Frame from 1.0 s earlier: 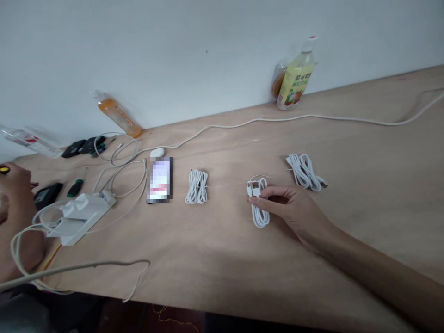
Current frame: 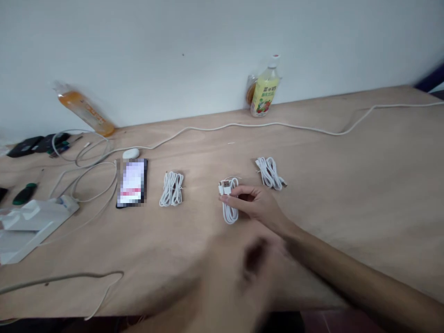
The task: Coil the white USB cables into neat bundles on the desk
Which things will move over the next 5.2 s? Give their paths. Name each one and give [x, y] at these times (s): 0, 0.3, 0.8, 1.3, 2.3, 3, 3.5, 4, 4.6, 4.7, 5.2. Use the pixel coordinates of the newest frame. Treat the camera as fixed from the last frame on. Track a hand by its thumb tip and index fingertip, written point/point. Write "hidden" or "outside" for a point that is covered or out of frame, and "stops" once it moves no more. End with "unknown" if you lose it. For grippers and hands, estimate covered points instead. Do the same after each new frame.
right hand: [216, 196]/[226, 205] [219, 195]/[223, 201] [217, 200]/[217, 205] [216, 195]/[220, 204] [219, 196]/[226, 203] stops

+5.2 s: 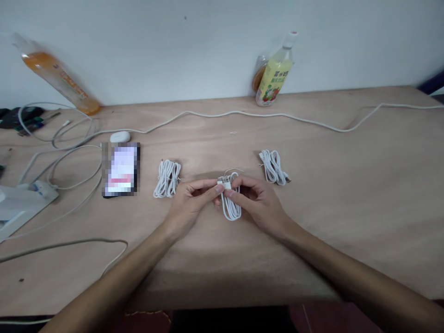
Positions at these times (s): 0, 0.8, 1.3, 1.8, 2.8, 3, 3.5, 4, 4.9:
left hand: [228, 187]/[228, 188] [228, 187]/[227, 186] [225, 183]/[227, 185] [228, 184]/[219, 188] [236, 192]/[220, 197] [237, 193]/[221, 198] [236, 193]/[220, 198] [238, 194]/[221, 197] [230, 188]/[226, 191]
right hand: [221, 190]/[228, 198] [221, 190]/[228, 197] [222, 190]/[228, 196] [220, 192]/[231, 197] [218, 195]/[235, 204] [219, 196]/[235, 204] [222, 196]/[236, 204] [221, 195]/[235, 203] [221, 193]/[233, 200]

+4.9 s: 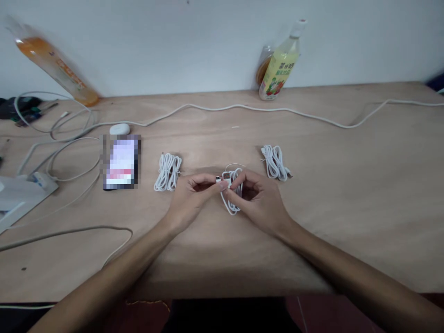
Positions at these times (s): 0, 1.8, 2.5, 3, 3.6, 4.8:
white USB cable: [231, 191] [229, 186] [231, 179] [228, 172] [231, 178] [214, 172]
left hand: [232, 182]/[227, 185] [225, 175]/[220, 183] [228, 177]/[227, 177] [222, 171]/[218, 181] [225, 178]/[229, 170] [219, 175]/[223, 151]
right hand: [223, 187]/[234, 195] [273, 238]/[273, 235] [230, 170]/[229, 173] [243, 169]/[241, 157] [238, 180]/[236, 148] [238, 170]/[221, 181]

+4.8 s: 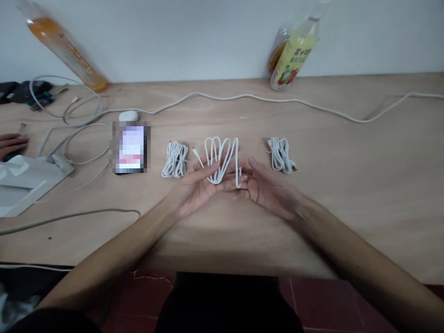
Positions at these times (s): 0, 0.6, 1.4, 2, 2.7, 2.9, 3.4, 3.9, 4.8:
white USB cable: [219, 161] [224, 168] [211, 168] [220, 166] [227, 166] [230, 169] [233, 169] [231, 165] [231, 161]
left hand: [224, 164]/[229, 141] [234, 166]/[240, 154] [217, 149]/[222, 157] [217, 156]/[229, 155] [218, 174]/[231, 147] [223, 172]/[236, 150] [228, 171]/[240, 158] [221, 170]/[232, 158] [211, 161]/[216, 141]
right hand: [243, 159]/[226, 171] [232, 171]/[228, 168] [218, 189]/[211, 192] [232, 170]/[230, 176] [244, 164]/[248, 166] [240, 170]/[248, 173] [235, 171]/[243, 165] [239, 163]/[236, 160] [250, 151]/[243, 149]

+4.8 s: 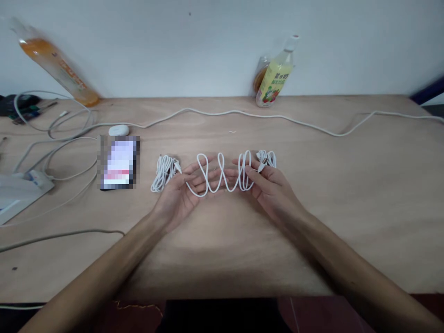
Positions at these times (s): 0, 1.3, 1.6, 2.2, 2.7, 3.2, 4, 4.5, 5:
left hand: [201, 174]/[207, 154] [206, 177]/[211, 152] [204, 195]/[215, 154] [202, 189]/[220, 160] [201, 186]/[214, 159] [199, 184]/[210, 157] stops
right hand: [239, 165]/[233, 162] [239, 168]/[230, 171] [240, 168]/[228, 171] [230, 179]/[221, 172] [229, 175]/[220, 172] [232, 173]/[224, 172] [231, 175]/[224, 169] [236, 174]/[232, 173] [237, 177]/[237, 178]

